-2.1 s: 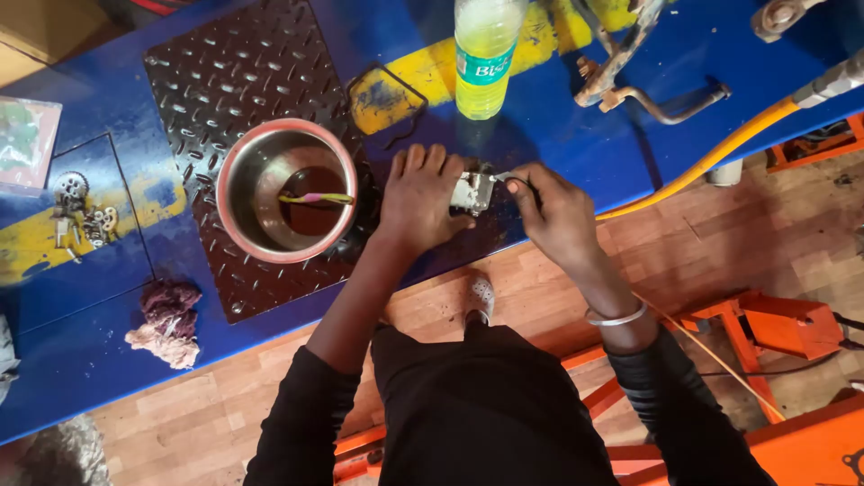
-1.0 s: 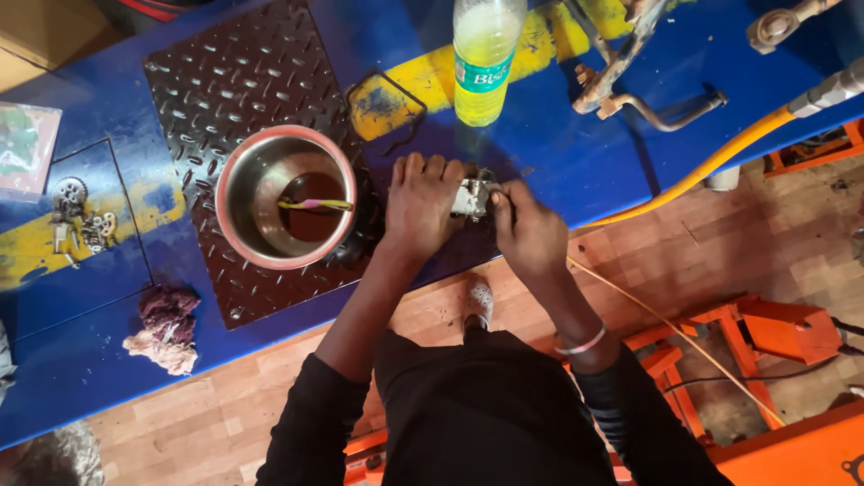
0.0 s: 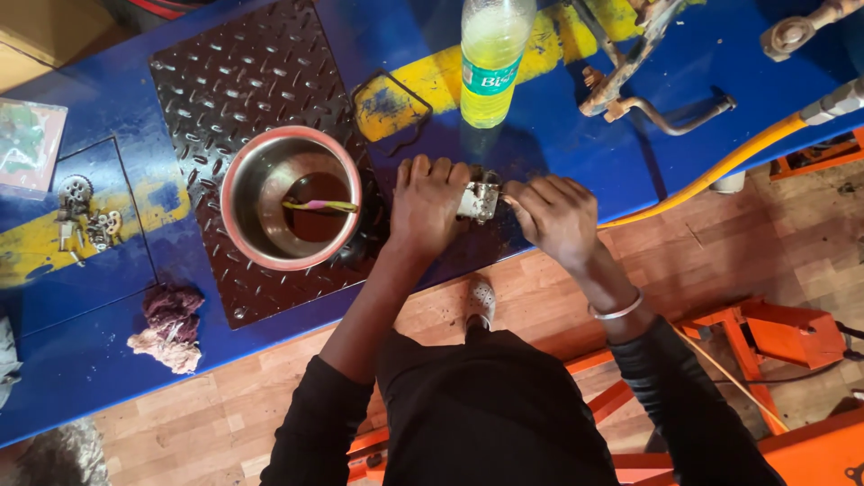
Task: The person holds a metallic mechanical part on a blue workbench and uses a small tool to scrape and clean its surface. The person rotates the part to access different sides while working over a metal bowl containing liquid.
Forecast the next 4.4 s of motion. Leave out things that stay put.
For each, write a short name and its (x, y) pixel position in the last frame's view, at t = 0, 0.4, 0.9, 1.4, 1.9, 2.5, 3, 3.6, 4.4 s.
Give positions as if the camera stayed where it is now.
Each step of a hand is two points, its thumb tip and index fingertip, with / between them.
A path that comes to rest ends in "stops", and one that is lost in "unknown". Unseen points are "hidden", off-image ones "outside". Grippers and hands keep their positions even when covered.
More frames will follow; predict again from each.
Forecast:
metal engine cover: (471, 201) (472, 201) (471, 201) (473, 201) (471, 202) (471, 200) (475, 194) (479, 186) (480, 184)
small metal scraper blade: (501, 194) (501, 193) (506, 193) (499, 207) (504, 192) (499, 207) (504, 191) (510, 173) (504, 177)
left hand: (461, 221)/(460, 179) (465, 224)/(466, 179) (470, 217)/(470, 173) (470, 221)/(470, 172) (468, 219)/(470, 174) (466, 213)/(466, 175) (466, 219)/(463, 176) (474, 208)/(459, 174) (475, 207)/(462, 169)
right hand: (508, 197)/(512, 189) (510, 199)/(512, 192) (514, 194)/(518, 191) (502, 215)/(509, 221) (511, 195)/(514, 197) (509, 207)/(511, 208) (509, 195)/(513, 200) (514, 178)/(527, 166) (505, 187)/(518, 182)

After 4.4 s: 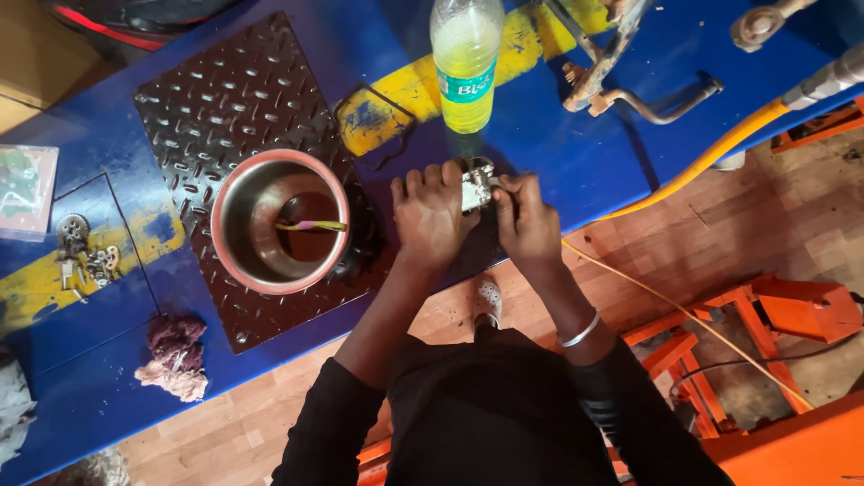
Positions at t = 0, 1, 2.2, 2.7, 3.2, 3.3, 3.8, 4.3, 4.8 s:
small metal scraper blade: (494, 181) (494, 176) (494, 168) (494, 207) (497, 198) (493, 212) (494, 179) stops
right hand: (496, 191)/(509, 184) (506, 180)/(512, 178) (509, 174)/(515, 169) (514, 215)/(516, 212) (513, 202)/(515, 201) (512, 220)/(514, 214) (498, 190)/(510, 187) (505, 183)/(515, 180) (497, 186)/(507, 183)

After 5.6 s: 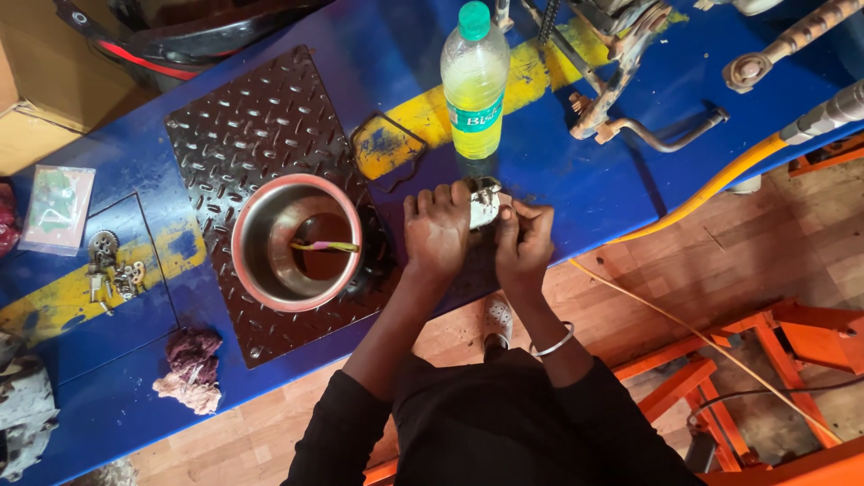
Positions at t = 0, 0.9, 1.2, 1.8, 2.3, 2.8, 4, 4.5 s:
left hand: (462, 207)/(455, 201) (476, 235)/(459, 196) (476, 235)/(458, 194) (465, 207)/(452, 199) (477, 233)/(456, 198) stops
right hand: (506, 211)/(514, 210) (503, 203)/(510, 205) (511, 205)/(513, 204) (479, 216)/(487, 215) (501, 195)/(507, 197) (508, 205)/(520, 195) (501, 208)/(505, 200) (503, 203)/(506, 195)

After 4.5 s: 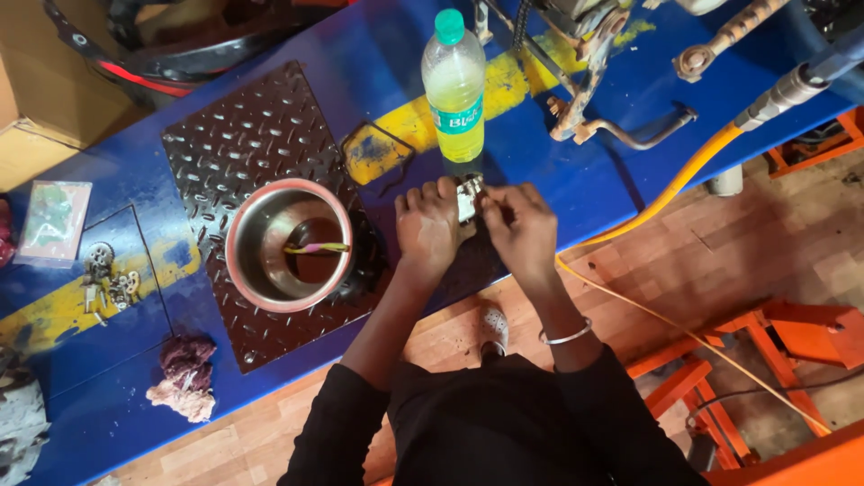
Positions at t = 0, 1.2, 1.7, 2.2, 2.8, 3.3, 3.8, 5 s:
small metal scraper blade: (481, 196) (519, 184) (520, 195) (524, 187) hidden hidden hidden (520, 195)
left hand: (468, 226)/(445, 196) (495, 158)/(477, 191) (516, 161)/(492, 186) (515, 159)/(494, 187) (517, 161)/(496, 188) (517, 162)/(496, 189) (519, 162)/(496, 190) (513, 156)/(497, 180)
right hand: (488, 198)/(491, 190) (527, 189)/(530, 189) (536, 203)/(532, 201) (531, 191)/(536, 191) (526, 191)/(533, 193) (529, 189)/(536, 187) (529, 193)/(536, 193) (525, 201)/(532, 197)

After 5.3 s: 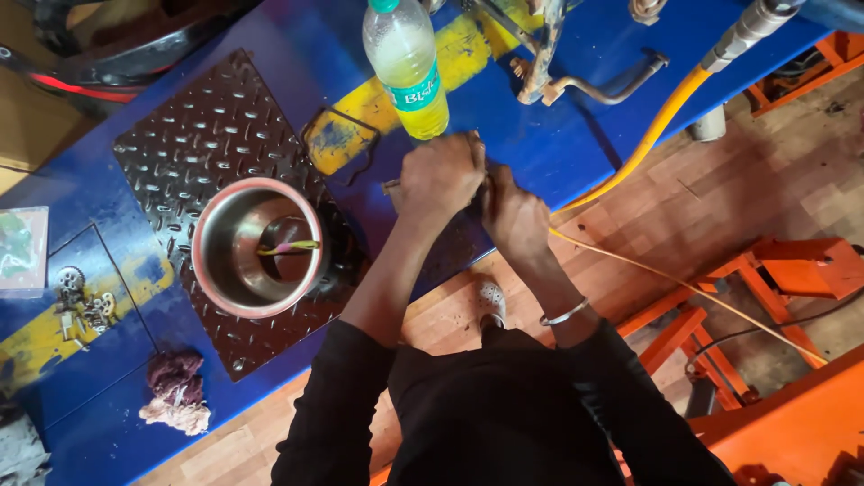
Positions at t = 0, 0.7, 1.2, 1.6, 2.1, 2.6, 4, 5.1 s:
left hand: (476, 135)/(461, 162) (472, 138)/(454, 164) (489, 130)/(469, 154) (495, 127)/(475, 152) (497, 127)/(477, 151) (496, 128)/(475, 153) (499, 136)/(478, 151) (500, 147)/(481, 156)
right hand: (488, 179)/(493, 166) (487, 176)/(492, 175) (502, 170)/(496, 158) (502, 171)/(504, 163) (497, 168)/(500, 157) (501, 168)/(502, 164) (501, 173)/(505, 169) (505, 174)/(506, 172)

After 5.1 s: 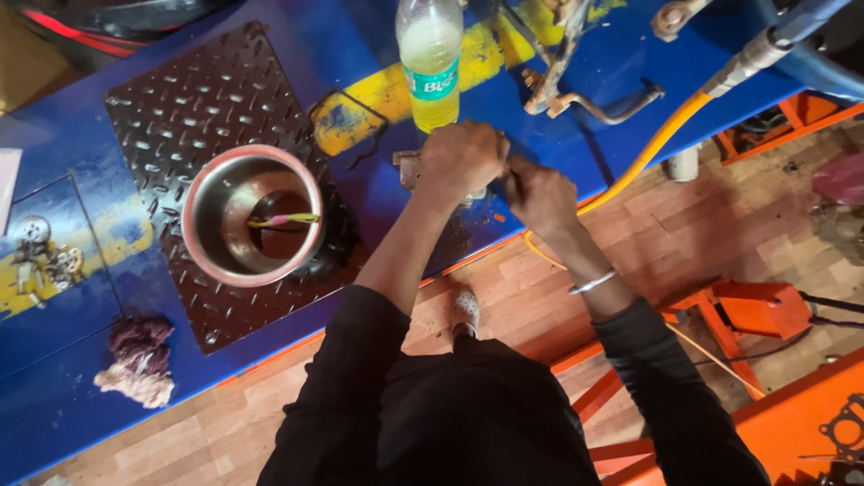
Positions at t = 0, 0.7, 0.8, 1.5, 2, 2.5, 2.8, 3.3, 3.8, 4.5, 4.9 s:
metal engine cover: (452, 178) (440, 196) (441, 206) (427, 236) (433, 230) stops
small metal scraper blade: hidden (491, 177) (477, 180) (441, 209) (446, 202) (443, 209) (450, 208) (450, 204) (452, 205) stops
left hand: (506, 145)/(486, 154) (424, 154)/(432, 164) (441, 166)/(426, 182) (427, 186)/(406, 212) (456, 176)/(439, 184) (461, 191)/(452, 186) (470, 179)/(455, 187) (471, 180)/(453, 183) stops
right hand: (507, 173)/(508, 172) (504, 180)/(502, 184) (487, 185)/(488, 186) (452, 209)/(453, 202) (458, 201)/(463, 194) (452, 207)/(451, 196) (464, 206)/(467, 199) (460, 204)/(467, 198) (465, 203)/(478, 200) (469, 216)/(467, 209) (460, 213)/(467, 206)

